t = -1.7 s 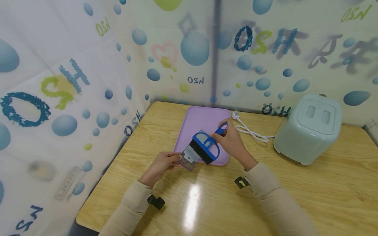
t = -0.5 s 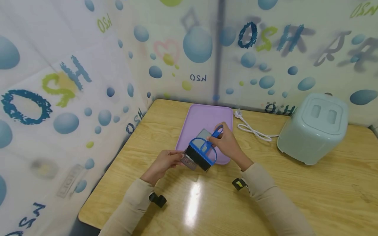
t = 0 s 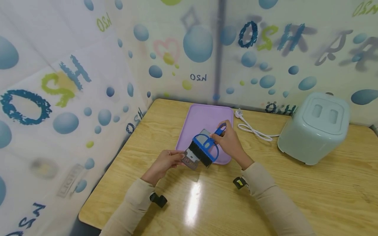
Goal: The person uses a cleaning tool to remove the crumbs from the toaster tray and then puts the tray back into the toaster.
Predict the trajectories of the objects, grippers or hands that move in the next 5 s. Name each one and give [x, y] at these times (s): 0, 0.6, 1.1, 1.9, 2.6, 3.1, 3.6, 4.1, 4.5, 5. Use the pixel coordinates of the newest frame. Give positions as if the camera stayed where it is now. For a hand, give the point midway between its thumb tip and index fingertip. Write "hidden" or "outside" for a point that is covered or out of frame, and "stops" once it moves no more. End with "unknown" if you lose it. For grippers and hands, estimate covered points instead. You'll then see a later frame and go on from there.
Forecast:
blue hand brush with black bristles: [207, 145] [212, 140] [214, 138] [216, 135] [219, 135] [222, 137] [224, 137] [219, 138] [214, 141] [207, 147]
right hand: [211, 131] [216, 128] [217, 126] [219, 122] [221, 121] [222, 122] [225, 123] [222, 124] [218, 126] [212, 132]

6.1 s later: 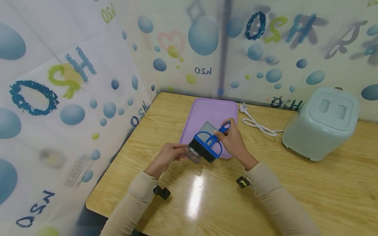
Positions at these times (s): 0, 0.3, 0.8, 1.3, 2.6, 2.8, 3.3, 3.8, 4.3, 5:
blue hand brush with black bristles: [209, 143] [212, 141] [216, 137] [219, 133] [225, 129] [227, 130] [227, 133] [230, 134] [232, 134] [219, 137]
right hand: [215, 129] [217, 127] [221, 124] [225, 122] [230, 119] [230, 121] [229, 123] [231, 124] [234, 124] [225, 125]

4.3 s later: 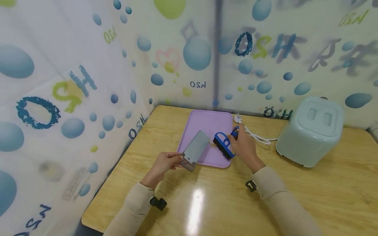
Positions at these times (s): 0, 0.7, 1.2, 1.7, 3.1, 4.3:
blue hand brush with black bristles: [226, 142] [214, 145] [205, 153] [206, 153] [218, 143] [225, 141]
right hand: [228, 132] [219, 133] [212, 138] [213, 139] [223, 133] [226, 131]

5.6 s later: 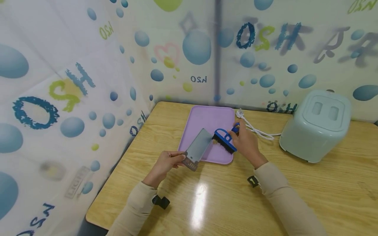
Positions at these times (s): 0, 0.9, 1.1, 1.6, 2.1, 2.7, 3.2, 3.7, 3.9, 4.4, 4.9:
blue hand brush with black bristles: [227, 138] [231, 136] [232, 135] [242, 137] [245, 140] [254, 142] [264, 153] [273, 165] [279, 170] [282, 177] [283, 181]
gray metal crumb tray: [198, 148] [199, 146] [198, 146] [201, 146] [203, 146] [206, 146] [207, 147] stops
left hand: [181, 155] [182, 153] [181, 153] [184, 153] [185, 154] [188, 154] stops
right hand: [228, 128] [233, 126] [235, 125] [249, 124] [253, 128] [266, 131] [279, 141] [288, 153] [294, 159] [298, 179] [299, 186]

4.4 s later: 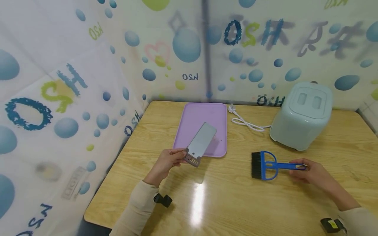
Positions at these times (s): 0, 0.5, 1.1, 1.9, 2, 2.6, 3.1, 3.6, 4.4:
gray metal crumb tray: [201, 143] [201, 144] [205, 142] [234, 144] [237, 145] [250, 151] [260, 155] [267, 158] [274, 162]
left hand: [183, 152] [183, 152] [186, 151] [212, 153] [216, 154] [228, 158] [238, 162] [245, 164] [255, 166]
right hand: [287, 168] [288, 174] [300, 144] [310, 123] stops

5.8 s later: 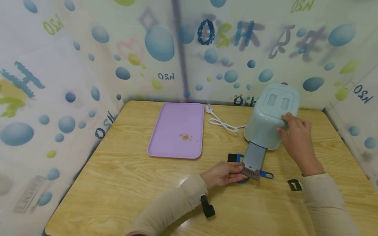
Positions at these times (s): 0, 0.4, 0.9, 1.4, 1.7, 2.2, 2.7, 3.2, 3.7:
gray metal crumb tray: [253, 161] [255, 160] [256, 159] [257, 153] [258, 151] [259, 149] [259, 149] hidden hidden
left hand: [240, 166] [243, 166] [244, 167] [246, 160] [247, 154] [248, 148] [246, 145] [246, 142] [245, 141]

